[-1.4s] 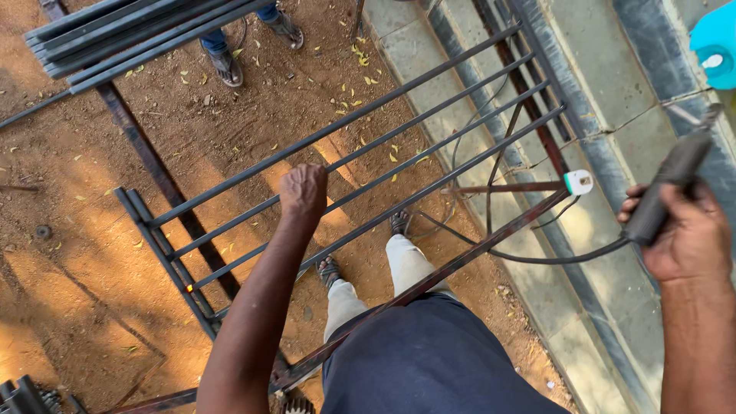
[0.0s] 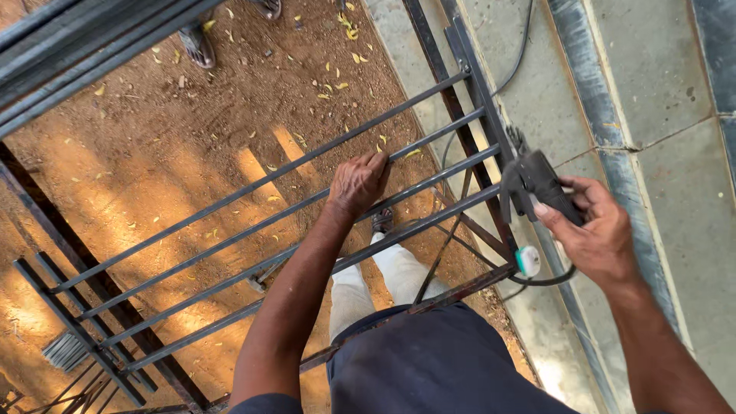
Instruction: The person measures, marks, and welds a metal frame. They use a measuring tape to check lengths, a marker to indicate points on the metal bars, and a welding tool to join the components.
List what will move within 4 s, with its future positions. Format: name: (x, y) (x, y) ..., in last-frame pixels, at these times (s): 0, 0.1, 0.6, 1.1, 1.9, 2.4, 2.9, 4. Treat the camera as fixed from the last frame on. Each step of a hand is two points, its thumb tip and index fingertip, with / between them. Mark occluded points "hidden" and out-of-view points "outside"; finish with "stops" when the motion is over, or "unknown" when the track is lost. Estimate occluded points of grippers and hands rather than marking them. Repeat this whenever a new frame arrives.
black welding electrode holder: (545, 190) (548, 209) (606, 222) (518, 170) (519, 158) stops
right hand: (543, 211)/(561, 182) (549, 233)/(561, 204) (607, 251)/(619, 216) (523, 188)/(533, 156) (524, 176)/(535, 148) stops

